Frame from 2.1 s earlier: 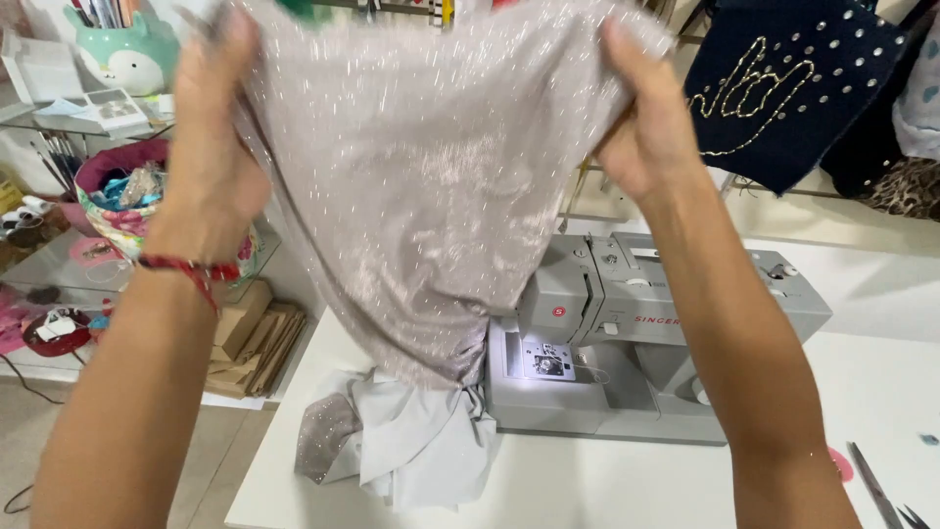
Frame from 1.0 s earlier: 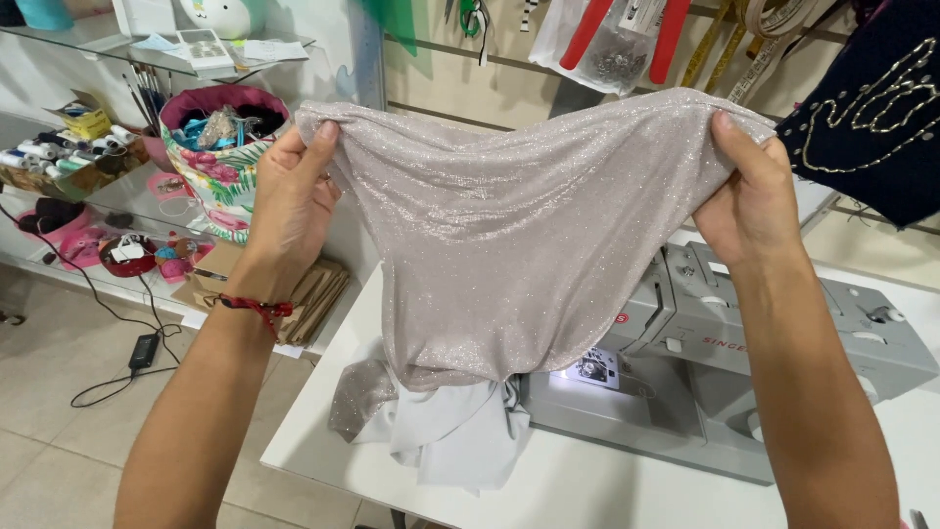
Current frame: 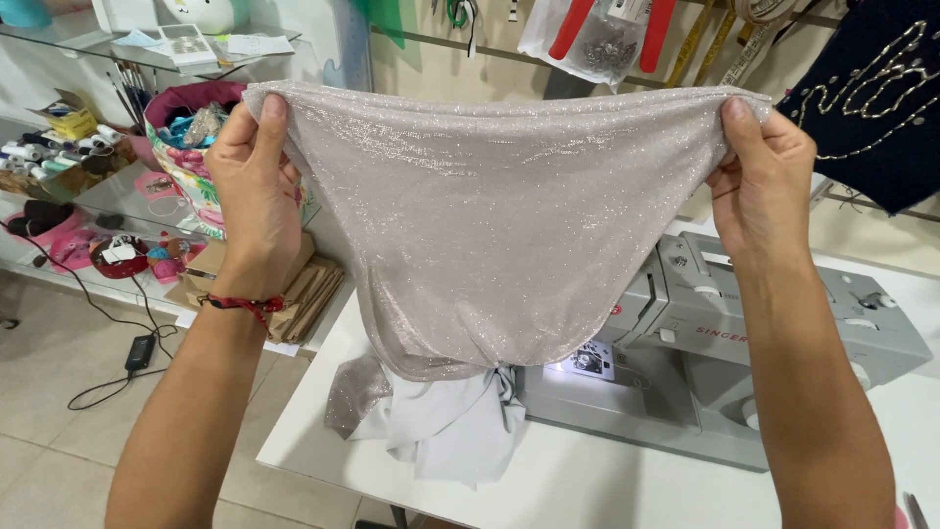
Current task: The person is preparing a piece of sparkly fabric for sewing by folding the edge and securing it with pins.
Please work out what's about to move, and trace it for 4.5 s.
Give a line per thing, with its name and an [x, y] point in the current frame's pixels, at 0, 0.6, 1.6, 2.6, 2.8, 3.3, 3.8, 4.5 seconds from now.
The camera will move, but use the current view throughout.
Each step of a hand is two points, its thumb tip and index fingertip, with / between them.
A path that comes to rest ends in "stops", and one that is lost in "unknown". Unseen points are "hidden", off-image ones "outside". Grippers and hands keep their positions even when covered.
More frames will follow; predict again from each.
sparkly silver-pink fabric: [485, 242] [489, 238] [460, 394] [471, 378] [470, 378] [471, 377] [477, 377] [495, 376]
left hand: [275, 102]/[290, 120] [281, 107]/[262, 102] [246, 394]/[242, 414] [489, 423]/[494, 421] [488, 426]/[490, 425] [484, 418]/[485, 416] [477, 406]/[480, 405] [465, 460]/[456, 441]
right hand: [727, 103]/[716, 109] [742, 102]/[729, 104] [671, 401]/[666, 404] [613, 432]/[614, 438] [614, 431]/[615, 437] [609, 429]/[610, 435] [613, 429]/[616, 436] [648, 430]/[648, 440]

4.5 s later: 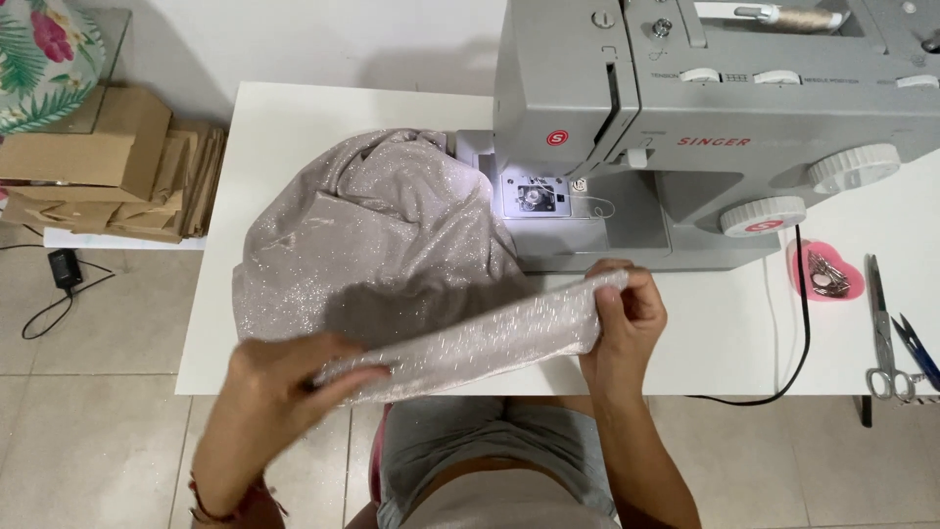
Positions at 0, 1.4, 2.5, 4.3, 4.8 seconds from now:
sparkly silver-pink fabric: [404, 264] [383, 264] [374, 264] hidden hidden
left hand: [382, 382]/[367, 360] [282, 292]/[277, 330] [279, 304]/[278, 341] unknown

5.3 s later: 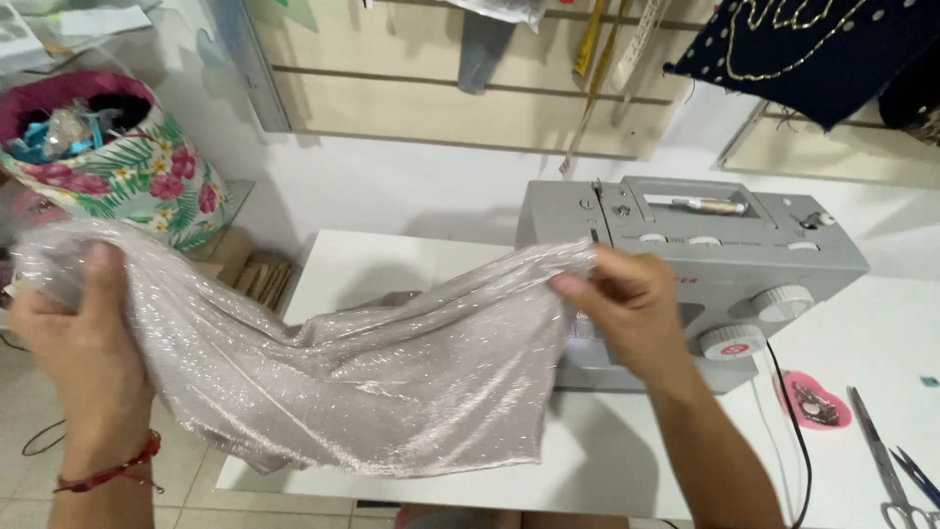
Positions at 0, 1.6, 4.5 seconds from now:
sparkly silver-pink fabric: [360, 375] [263, 287] outside
left hand: [100, 241]/[111, 232] [178, 145]/[172, 147] [109, 404]/[96, 416]
right hand: [570, 265]/[566, 264] [443, 365]/[435, 355] outside

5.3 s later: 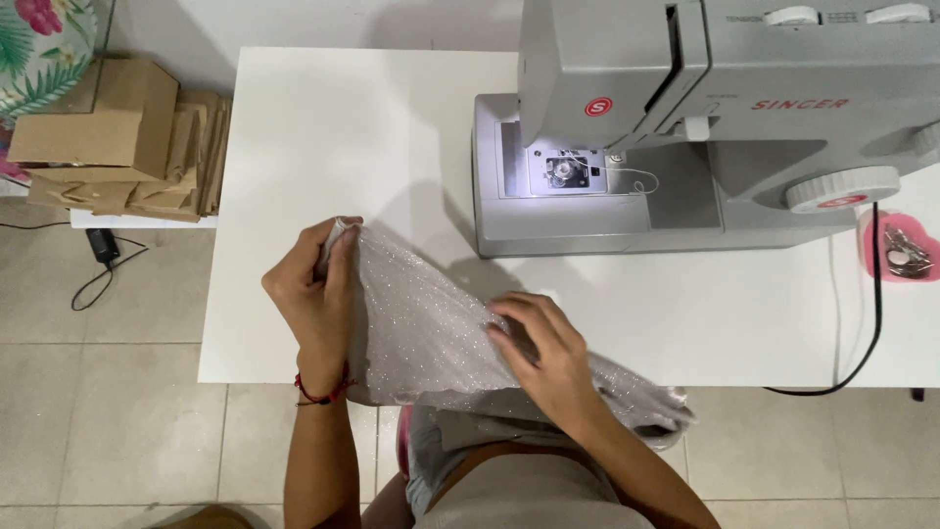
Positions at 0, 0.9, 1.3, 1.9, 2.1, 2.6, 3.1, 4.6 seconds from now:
sparkly silver-pink fabric: [441, 338] [435, 369] [479, 403] [501, 436] [501, 440] [496, 446] [487, 444] [608, 392]
left hand: [351, 225]/[356, 222] [392, 310]/[375, 308] [467, 368]/[450, 345] [475, 386]/[465, 383] [479, 395]/[468, 385] [458, 398]/[465, 390] [449, 398]/[450, 392] [564, 325]/[562, 322]
right hand: [510, 328]/[508, 311] [473, 351]/[477, 356] [451, 388]/[465, 363] [479, 387]/[480, 372] [482, 395]/[481, 382] [468, 412]/[480, 391] [469, 405]/[477, 390] [908, 281]/[909, 277]

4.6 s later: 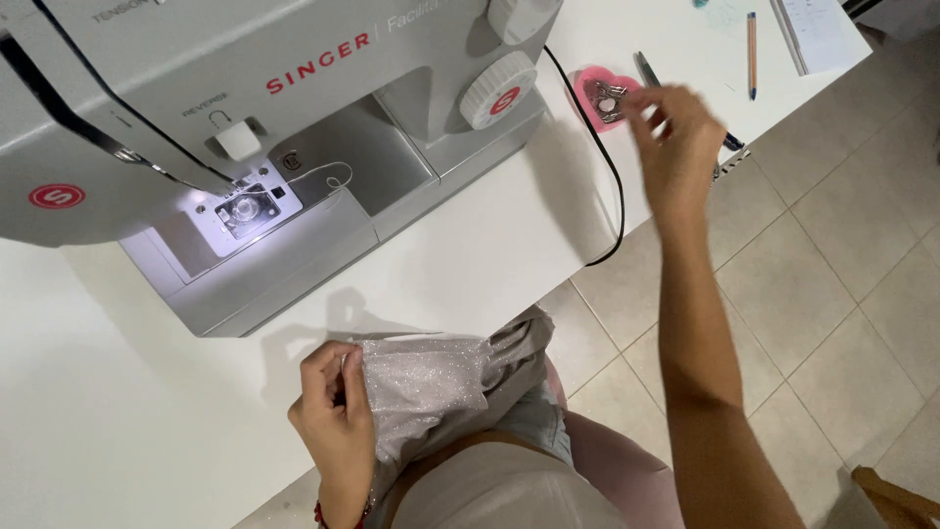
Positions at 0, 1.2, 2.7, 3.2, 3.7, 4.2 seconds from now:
sparkly silver-pink fabric: [433, 385] [402, 377] [378, 413] [383, 413] [390, 412] [401, 419]
left hand: [356, 354]/[352, 352] [373, 364]/[345, 352] [366, 391]/[359, 385] [376, 390]/[363, 387] [374, 392]/[360, 394] [395, 397]/[365, 392]
right hand: [603, 132]/[600, 129] [609, 112]/[612, 110] [374, 378]/[378, 378] [375, 369]/[378, 374] [392, 380]/[398, 375] [396, 391]/[402, 381]

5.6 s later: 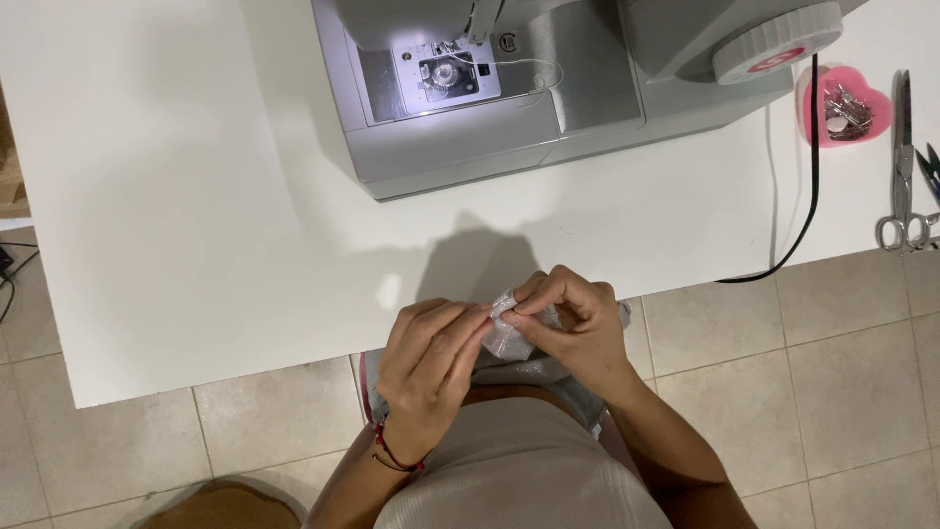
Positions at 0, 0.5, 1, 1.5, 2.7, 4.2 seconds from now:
sparkly silver-pink fabric: [507, 341] [505, 344] [498, 343] [464, 332] [471, 346] [475, 344]
left hand: [486, 318]/[482, 310] [492, 328]/[487, 311] [480, 321]/[479, 316] [454, 304]/[455, 299] [466, 317]/[464, 312] [460, 311]/[460, 310]
right hand: [506, 323]/[521, 317] [501, 325]/[512, 323] [491, 325]/[502, 319] [479, 361]/[479, 352] [464, 344]/[501, 332] [483, 329]/[483, 325]

